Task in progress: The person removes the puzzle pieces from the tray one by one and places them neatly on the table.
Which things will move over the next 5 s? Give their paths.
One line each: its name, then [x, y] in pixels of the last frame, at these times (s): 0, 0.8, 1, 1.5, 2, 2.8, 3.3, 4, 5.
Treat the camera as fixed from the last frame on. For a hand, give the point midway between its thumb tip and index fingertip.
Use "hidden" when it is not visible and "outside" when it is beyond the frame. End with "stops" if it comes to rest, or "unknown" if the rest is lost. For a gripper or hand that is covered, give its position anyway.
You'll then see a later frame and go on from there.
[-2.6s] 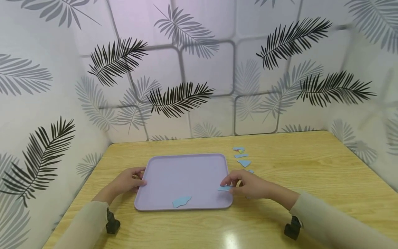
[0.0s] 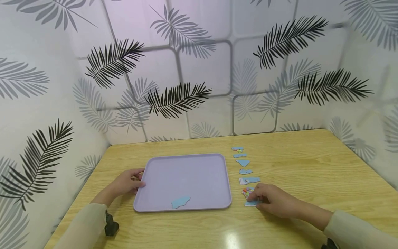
right hand: [249, 197] [249, 196] [246, 193] [229, 189] [204, 188] [184, 194] [181, 196] [180, 197] [183, 196]

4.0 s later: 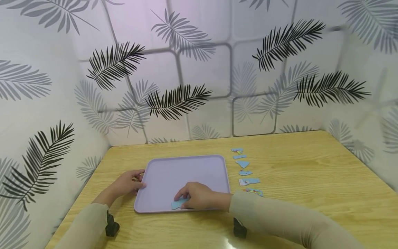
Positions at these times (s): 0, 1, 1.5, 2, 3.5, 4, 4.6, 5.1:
wide light blue puzzle piece: [180, 203] [181, 202] [192, 196] [208, 191] [256, 214] stops
right hand: [181, 198] [183, 197] [193, 191] [207, 186] [250, 207] stops

